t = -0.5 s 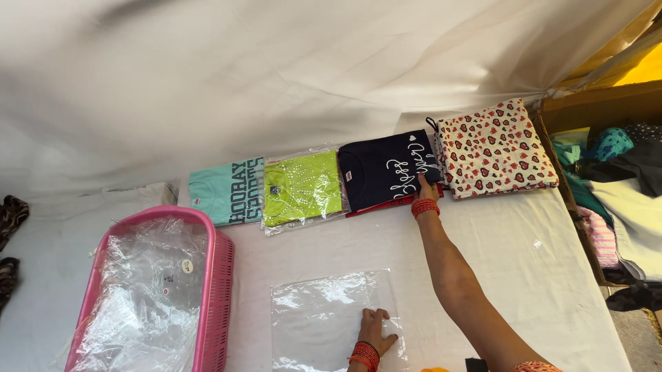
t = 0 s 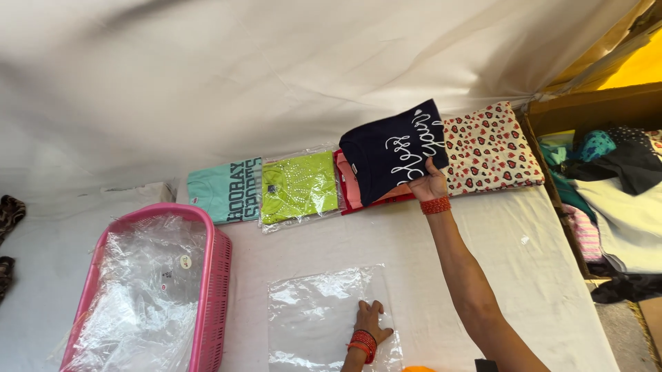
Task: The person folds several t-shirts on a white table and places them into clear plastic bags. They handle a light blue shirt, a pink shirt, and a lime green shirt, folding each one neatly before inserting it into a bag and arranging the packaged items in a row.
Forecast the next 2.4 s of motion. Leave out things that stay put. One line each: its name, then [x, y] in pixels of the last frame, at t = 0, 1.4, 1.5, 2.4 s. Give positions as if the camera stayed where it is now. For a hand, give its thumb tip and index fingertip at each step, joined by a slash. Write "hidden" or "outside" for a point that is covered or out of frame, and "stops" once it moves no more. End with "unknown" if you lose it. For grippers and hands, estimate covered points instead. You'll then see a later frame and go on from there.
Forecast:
navy t-shirt with white lettering: [394, 151] [403, 306] [404, 309] [393, 302]
left hand: [391, 332]/[380, 312] [379, 344]/[379, 340] [394, 352]/[396, 347] [418, 334]/[404, 315]
right hand: [429, 155]/[418, 147] [415, 288]/[419, 263] [422, 284]/[427, 258] [420, 357]/[424, 325]

